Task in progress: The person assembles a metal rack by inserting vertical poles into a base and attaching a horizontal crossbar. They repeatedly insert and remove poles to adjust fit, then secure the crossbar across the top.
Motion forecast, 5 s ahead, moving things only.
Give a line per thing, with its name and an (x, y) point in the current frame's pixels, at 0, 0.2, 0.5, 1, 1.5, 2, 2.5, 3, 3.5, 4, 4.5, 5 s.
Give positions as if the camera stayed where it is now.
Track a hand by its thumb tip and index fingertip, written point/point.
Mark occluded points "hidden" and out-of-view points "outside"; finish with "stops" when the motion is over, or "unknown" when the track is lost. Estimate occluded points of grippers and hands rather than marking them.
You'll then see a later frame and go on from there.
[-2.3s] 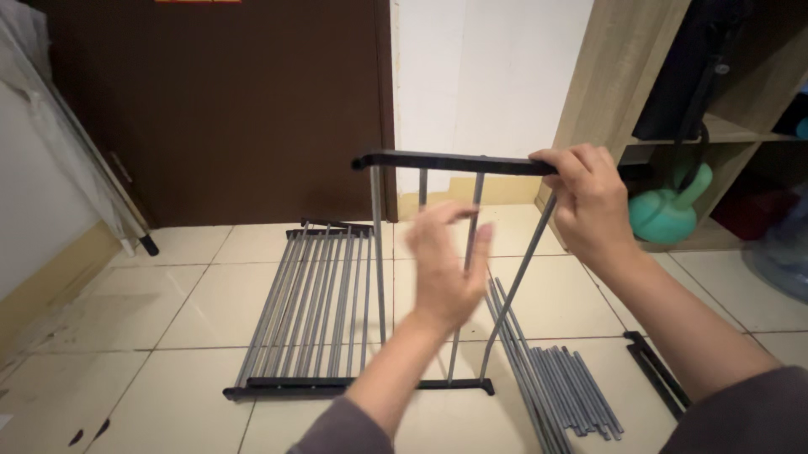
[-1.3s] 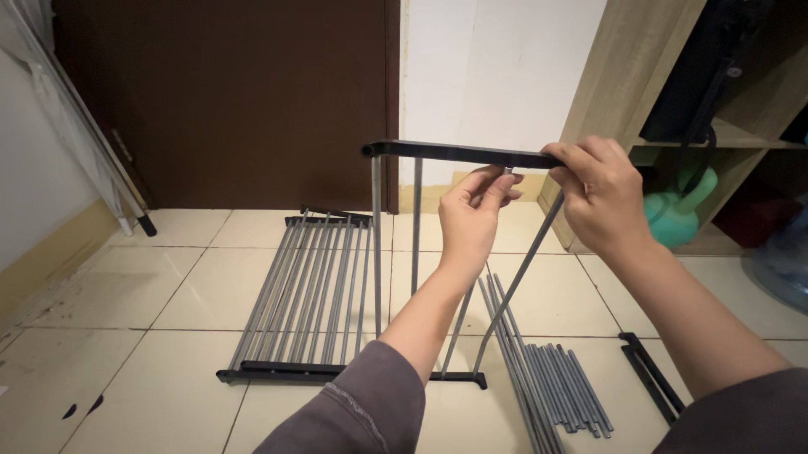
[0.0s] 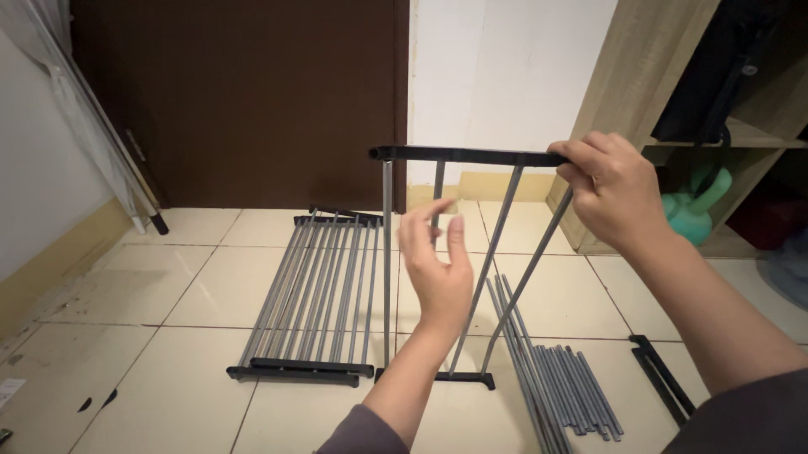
gray metal pole: (434, 230) (434, 230) (426, 184) (434, 187) (440, 181) (440, 179) (442, 179) (425, 307) (431, 271) stops
left hand: (457, 217)/(450, 202) (438, 190)/(415, 170) (448, 166)/(454, 162) (456, 174)/(462, 170) (456, 173)/(464, 164) (455, 172)/(465, 163) (457, 172)/(465, 162) (461, 172)/(467, 162) (449, 201)/(429, 175) (393, 167)/(370, 129) (399, 168)/(389, 134) (400, 167)/(390, 141)

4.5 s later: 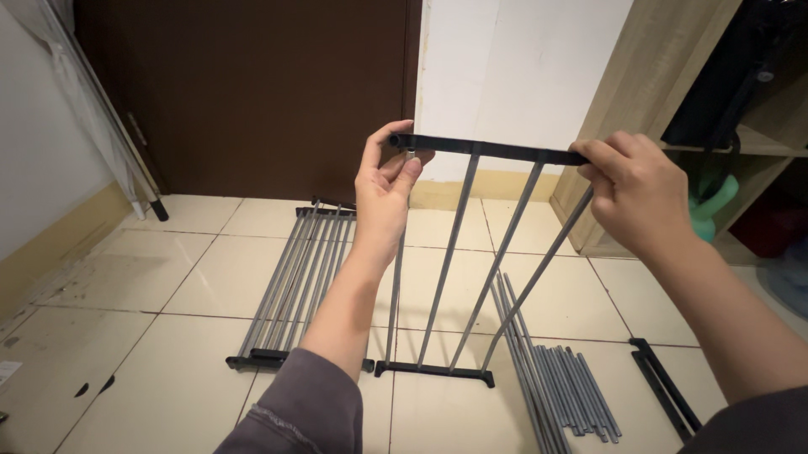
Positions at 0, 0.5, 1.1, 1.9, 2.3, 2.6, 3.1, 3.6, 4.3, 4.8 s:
black plastic crossbar: (499, 150) (499, 154) (499, 157) (503, 153) (506, 154) (504, 154) (505, 152) (523, 151) (516, 159) (510, 172)
left hand: (419, 160)/(410, 125) (420, 159)/(411, 132) (420, 161)/(412, 145) (497, 165)/(489, 133) (494, 149)/(487, 139) (491, 150)/(487, 141) (475, 135)/(462, 145) (441, 141)/(434, 143) (436, 149)/(430, 151) (436, 152)/(428, 153)
right hand: (594, 166)/(578, 151) (595, 170)/(578, 152) (597, 173)/(579, 154) (598, 171)/(581, 151) (589, 172)/(575, 149) (587, 161)/(578, 146) (596, 150)/(571, 162) outside/(680, 17) (541, 115)/(589, 69) (543, 77)/(610, 35)

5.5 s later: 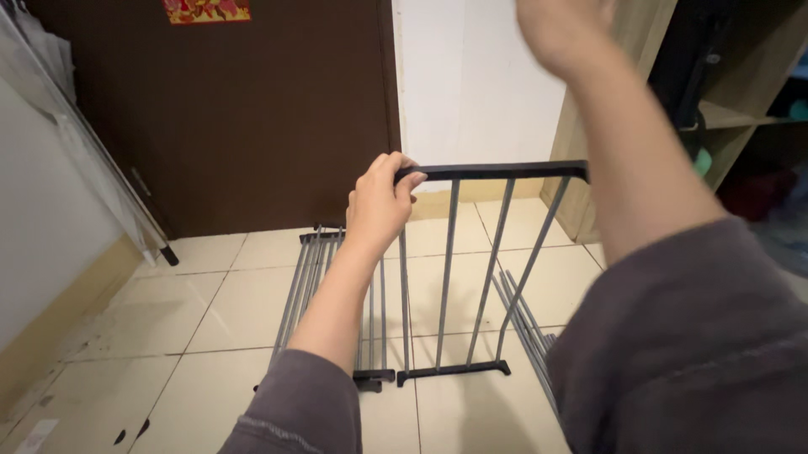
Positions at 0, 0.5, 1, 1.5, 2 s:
black plastic crossbar: (494, 170) (485, 173) (482, 178) (485, 197) (482, 191)
left hand: (416, 176)/(410, 175) (418, 181)/(410, 179) (425, 182)/(415, 175) (414, 196)/(410, 193) (405, 201)/(408, 198)
right hand: (475, 56)/(522, 5) (456, 114)/(494, 66) (442, 117)/(493, 68) (403, 134)/(442, 80) (371, 117)/(414, 65)

